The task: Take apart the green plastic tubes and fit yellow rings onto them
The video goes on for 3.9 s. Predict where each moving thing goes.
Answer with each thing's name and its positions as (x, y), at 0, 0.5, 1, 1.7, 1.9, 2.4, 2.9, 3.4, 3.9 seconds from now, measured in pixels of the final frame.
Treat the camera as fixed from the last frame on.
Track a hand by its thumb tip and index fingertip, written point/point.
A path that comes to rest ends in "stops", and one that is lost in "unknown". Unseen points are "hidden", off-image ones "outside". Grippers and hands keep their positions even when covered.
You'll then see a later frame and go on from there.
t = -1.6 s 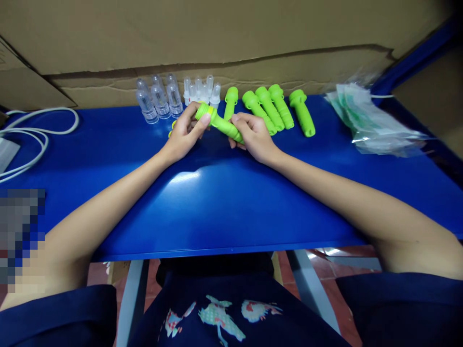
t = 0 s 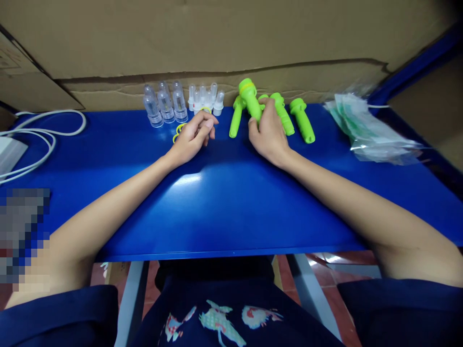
green plastic tube: (252, 102) (250, 109) (243, 115) stops
green plastic tube: (266, 106) (266, 106) (266, 106) (260, 115) (259, 105) (241, 104) (238, 105) (227, 118) (228, 126)
yellow ring: hidden hidden hidden hidden hidden hidden (193, 123) (205, 109) (206, 114)
left hand: (212, 122)/(217, 125) (213, 122)/(216, 126) (214, 123)/(217, 128) (193, 131)/(195, 125) (190, 131)/(194, 125) (189, 131)/(190, 124) (197, 126)/(196, 126) (205, 112)/(204, 112) (214, 124)/(207, 117)
right hand: (247, 120)/(250, 104) (246, 128)/(245, 108) (238, 124)/(238, 116) (254, 126)/(260, 114) (252, 118)/(259, 98) (242, 124)/(245, 99) (240, 125)/(245, 100) (231, 136)/(226, 118) (226, 144)/(222, 130)

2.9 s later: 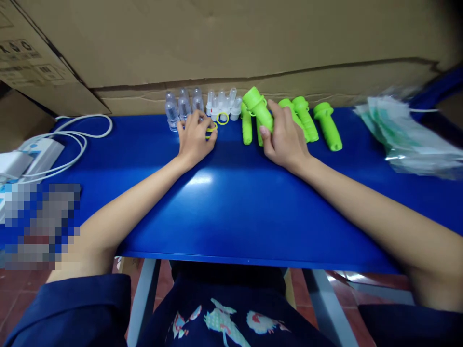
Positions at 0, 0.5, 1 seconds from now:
green plastic tube: (261, 112) (254, 125) (267, 135)
yellow ring: (211, 127) (225, 114) (226, 119)
left hand: (215, 130)/(213, 130) (225, 117)/(223, 116) (234, 130)/(226, 121)
right hand: (260, 130)/(266, 104) (249, 141)/(244, 122) (244, 148)/(240, 135)

